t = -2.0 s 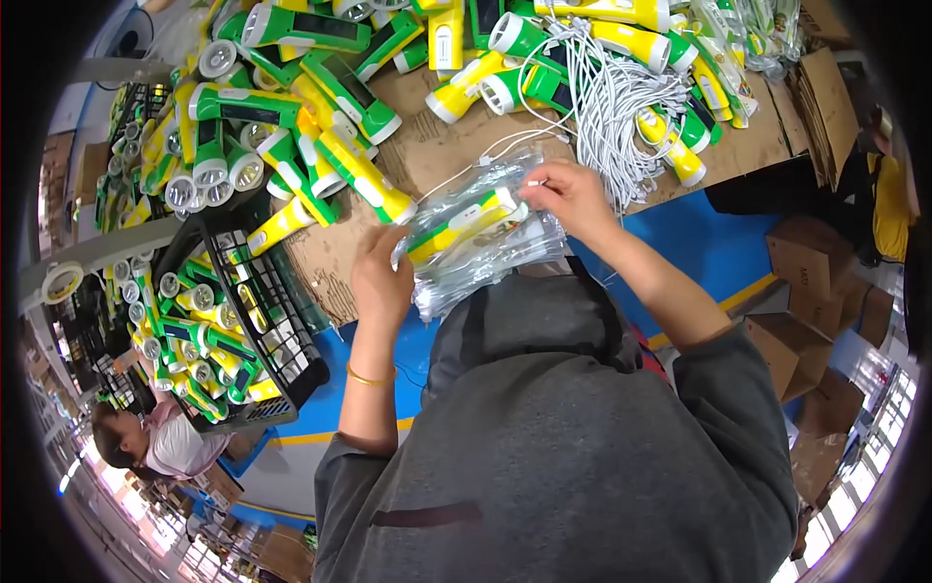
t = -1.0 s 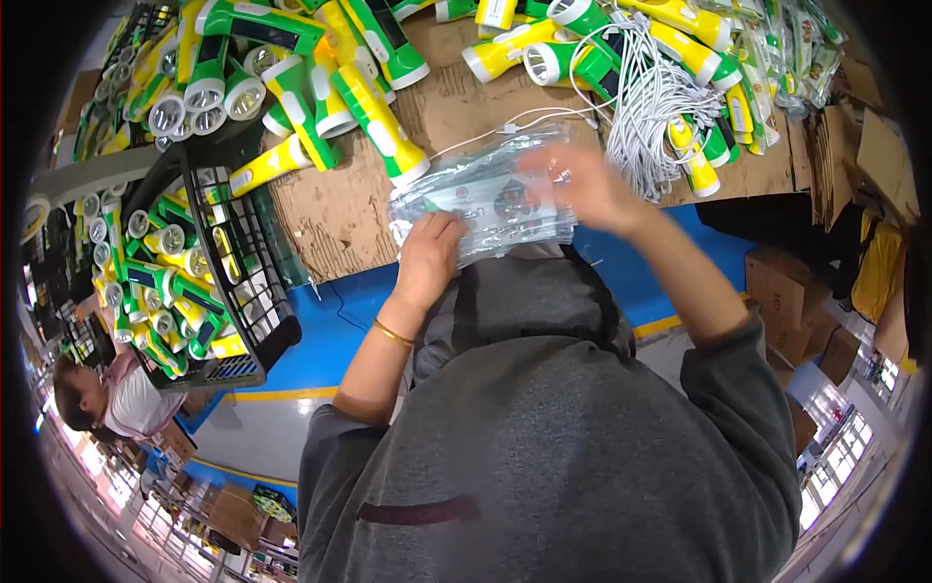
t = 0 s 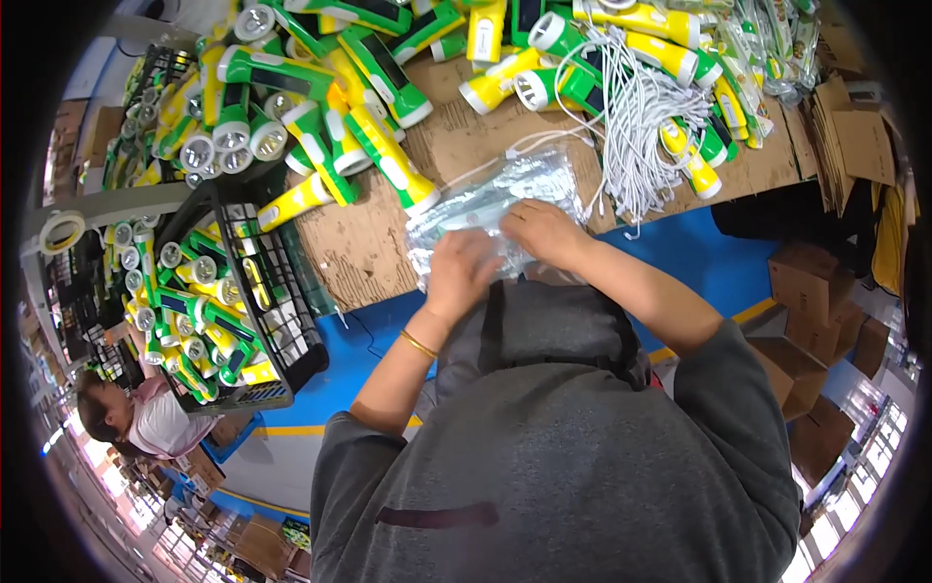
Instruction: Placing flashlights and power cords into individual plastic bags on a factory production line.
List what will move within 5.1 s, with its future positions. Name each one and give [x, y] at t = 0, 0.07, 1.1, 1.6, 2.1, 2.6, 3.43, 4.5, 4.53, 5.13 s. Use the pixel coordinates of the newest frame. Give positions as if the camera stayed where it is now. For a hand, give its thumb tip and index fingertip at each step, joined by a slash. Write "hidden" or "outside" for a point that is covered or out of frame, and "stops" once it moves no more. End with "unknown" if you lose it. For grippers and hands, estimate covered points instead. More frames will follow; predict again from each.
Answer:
green and yellow flashlight: [390, 160] [390, 160] [390, 160] [382, 145] [465, 239] [452, 316] [502, 216] [484, 211] [482, 211] [544, 177]
clear plastic bag: [492, 216] [494, 213] [507, 206] [503, 226] [475, 213] [484, 208] [501, 221] [491, 219] [488, 219] [535, 186]
white power cord: hidden hidden hidden hidden hidden hidden [583, 81] [502, 221] [499, 221] hidden
left hand: [492, 260]/[489, 246] [494, 260]/[490, 249] [511, 232]/[511, 222] [468, 261]/[468, 255] [456, 286]/[462, 253] [434, 262]/[421, 212] [451, 258]/[455, 228] [436, 256]/[432, 213] [434, 254]/[432, 212] [464, 196]/[465, 196]
right hand: [516, 234]/[509, 226] [515, 244]/[514, 238] [553, 226]/[552, 223] [379, 178]/[394, 146] [465, 251]/[443, 224] [458, 333]/[424, 319] [564, 74]/[574, 58] [549, 213]/[536, 184] [553, 204]/[543, 176] [582, 132]/[576, 127]

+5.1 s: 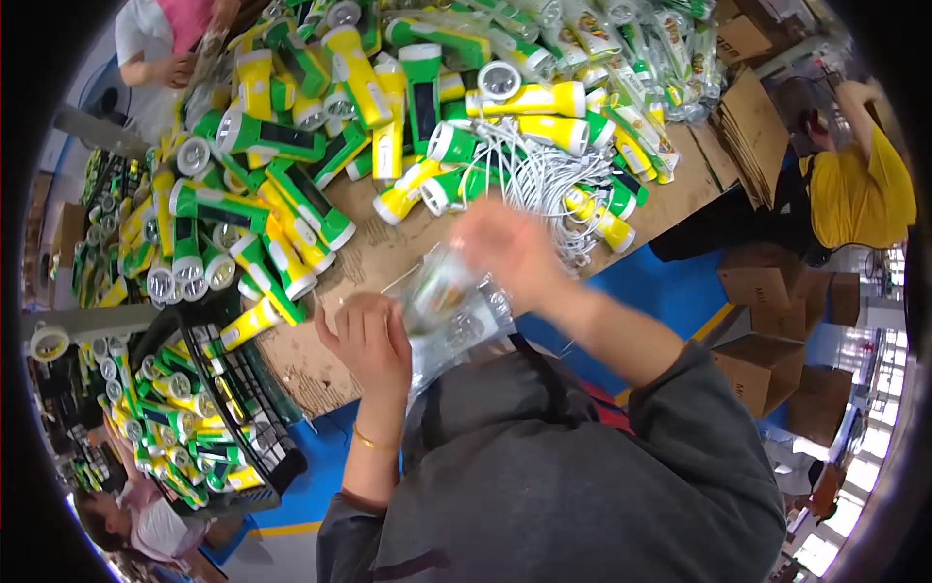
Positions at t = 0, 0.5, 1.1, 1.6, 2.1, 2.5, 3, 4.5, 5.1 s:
green and yellow flashlight: [527, 101] [527, 101] [527, 101] [527, 101] [527, 101] [522, 98] [522, 80] [414, 323] [399, 315]
clear plastic bag: hidden [425, 314] [421, 302] [432, 312] [432, 307] [396, 294] [410, 310] [420, 325] [409, 318]
white power cord: hidden hidden hidden hidden hidden hidden hidden [237, 242] [418, 323]
left hand: [388, 309]/[388, 309] [430, 365]/[422, 333] [417, 351]/[418, 346] [439, 334]/[436, 313] [439, 319]/[438, 306] [354, 335]/[353, 326] [379, 361]/[375, 334] [399, 352]/[382, 321] [367, 359]/[362, 322]
right hand: [472, 238]/[466, 235] [466, 309]/[453, 292] [438, 343]/[438, 338] [465, 309]/[458, 300] [454, 312]/[446, 307] [525, 130]/[521, 112] [552, 95]/[554, 59] [330, 269]/[309, 255] [454, 290]/[440, 280]

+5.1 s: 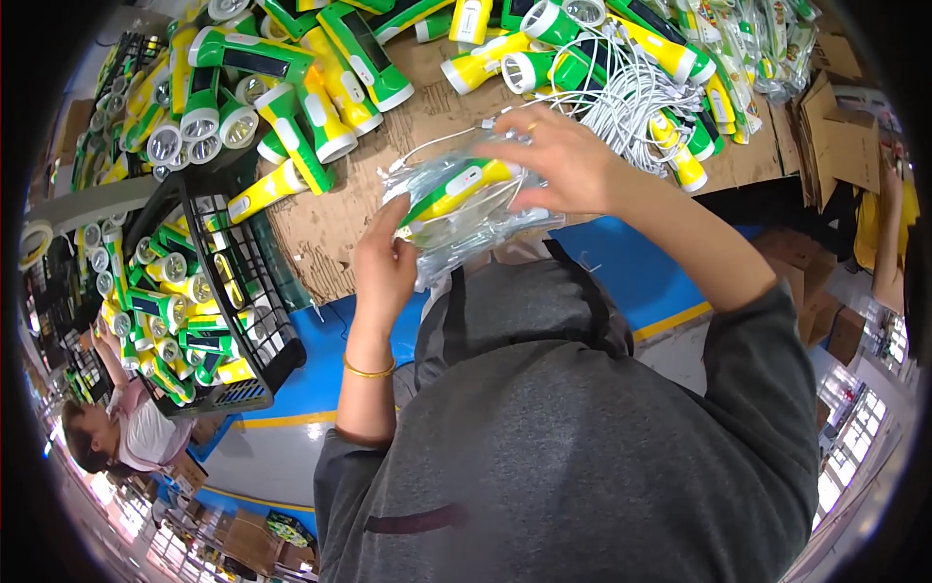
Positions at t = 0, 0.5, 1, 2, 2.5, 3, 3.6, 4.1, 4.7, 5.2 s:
green and yellow flashlight: [459, 192] [383, 237] hidden hidden hidden hidden hidden hidden hidden hidden
clear plastic bag: [463, 200] [427, 216] hidden hidden hidden hidden hidden hidden hidden hidden
white power cord: hidden hidden hidden [558, 221] [528, 214] [526, 219] [620, 349] [695, 336] [576, 73] hidden
left hand: [403, 239]/[406, 196] [467, 210]/[463, 197] [463, 240]/[452, 210] [513, 245]/[511, 242] [506, 208]/[510, 202] [506, 212]/[509, 208] [580, 339]/[592, 335] unknown
right hand: [523, 179]/[510, 164] [474, 201]/[467, 194] unknown

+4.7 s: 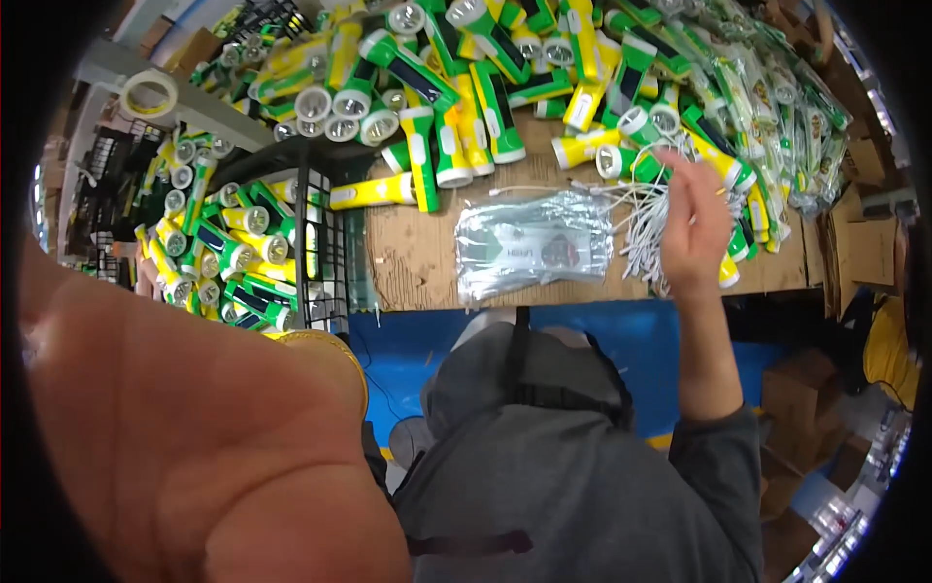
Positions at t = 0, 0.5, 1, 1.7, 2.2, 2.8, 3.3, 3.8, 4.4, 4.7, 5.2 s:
green and yellow flashlight: hidden hidden hidden hidden hidden [776, 211] [793, 176] [585, 231] [581, 221] [587, 232] [546, 235]
clear plastic bag: [533, 245] [533, 245] [536, 238] [553, 231] [550, 220] [547, 231] [550, 218] [532, 228] [528, 237] [546, 230] [545, 237]
left hand: [489, 250]/[410, 98] [526, 280]/[530, 257] [523, 271]/[524, 267] [555, 248]/[558, 237] [502, 241]/[508, 230] [498, 242]/[508, 237] [522, 257]/[524, 205] [491, 262]/[500, 221] [528, 248]/[524, 232] [522, 218]/[519, 219] [485, 245]/[487, 238]
right hand: [664, 181]/[652, 152] [562, 261]/[557, 243] [557, 272]/[554, 262] [569, 242]/[563, 234] [602, 246]/[603, 237] [775, 208]/[775, 207] [779, 191]/[783, 165] [554, 254]/[545, 234] [574, 242]/[569, 207] [574, 245]/[564, 215] [614, 177]/[610, 165]

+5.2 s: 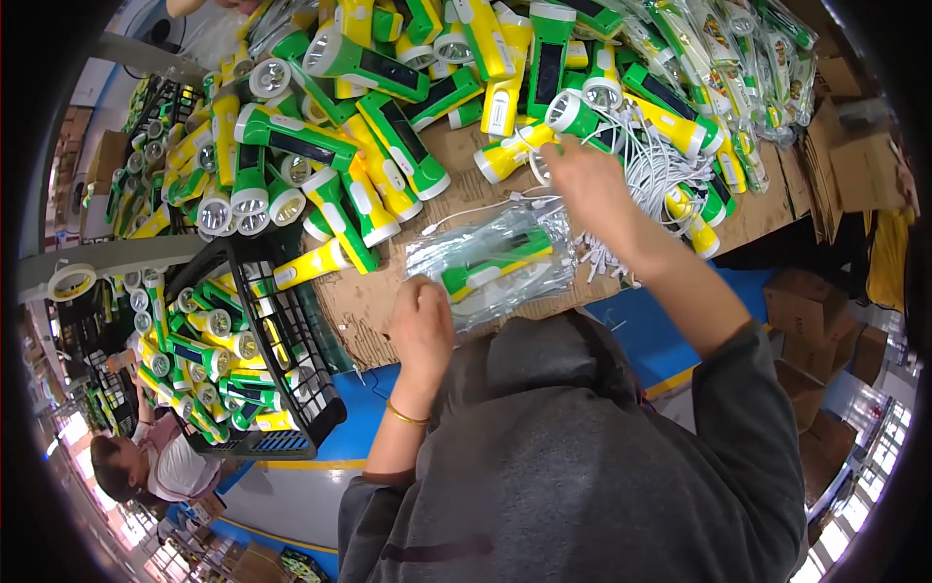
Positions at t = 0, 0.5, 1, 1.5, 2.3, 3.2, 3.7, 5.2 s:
green and yellow flashlight: [495, 265] [480, 275] [493, 266] [464, 287] hidden hidden hidden hidden
white power cord: [539, 168] [410, 275] [493, 282] hidden hidden hidden hidden hidden
green and yellow flashlight: [590, 122] [590, 122] [590, 122] [590, 122] [590, 122] [590, 122] [590, 122] [496, 291]
clear plastic bag: hidden hidden hidden hidden [486, 267] [487, 259] [461, 250] [482, 279]
left hand: [435, 296]/[435, 289] [450, 290]/[440, 256] [443, 299]/[434, 259] [488, 264]/[484, 250] [486, 307]/[485, 280] [509, 270]/[511, 253] [415, 288]/[409, 279] [442, 325]/[462, 297]
right hand: [554, 184]/[546, 172] [458, 255]/[450, 249] [532, 253]/[523, 235] [493, 266]/[490, 262] [517, 244]/[513, 233] [522, 267]/[519, 260] [567, 208]/[571, 191] [485, 309]/[490, 290]

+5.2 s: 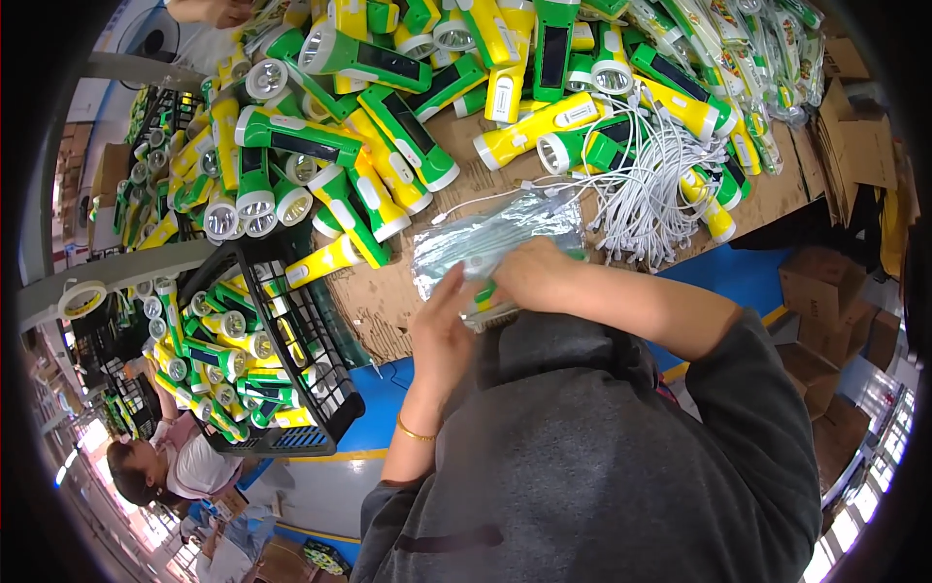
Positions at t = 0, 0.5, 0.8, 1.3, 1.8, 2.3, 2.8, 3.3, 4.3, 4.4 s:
green and yellow flashlight: [510, 281] [502, 271] [500, 273] [489, 275] [494, 269] [499, 253] [527, 230] hidden hidden hidden
clear plastic bag: [495, 270] [499, 277] [500, 277] [494, 276] [496, 272] [500, 256] [528, 235] hidden hidden hidden
white power cord: [491, 197] [482, 196] [475, 190] [468, 307] [489, 287] [507, 264] hidden hidden hidden hidden
left hand: [457, 319]/[476, 289] [453, 300]/[447, 269] [459, 298]/[442, 261] [457, 297]/[447, 262] [426, 289]/[433, 256] [471, 287]/[450, 264] [474, 258]/[467, 245] [488, 301]/[486, 278] [499, 294]/[496, 283] [520, 282]/[518, 261]
right hand: [499, 300]/[504, 280] [487, 202]/[483, 195] [483, 190]/[480, 185] [498, 273]/[501, 270] [561, 258]/[541, 243] [548, 237]/[545, 228] [586, 182]/[582, 177] [613, 112]/[608, 90] [565, 246]/[566, 240] [553, 252]/[554, 243]

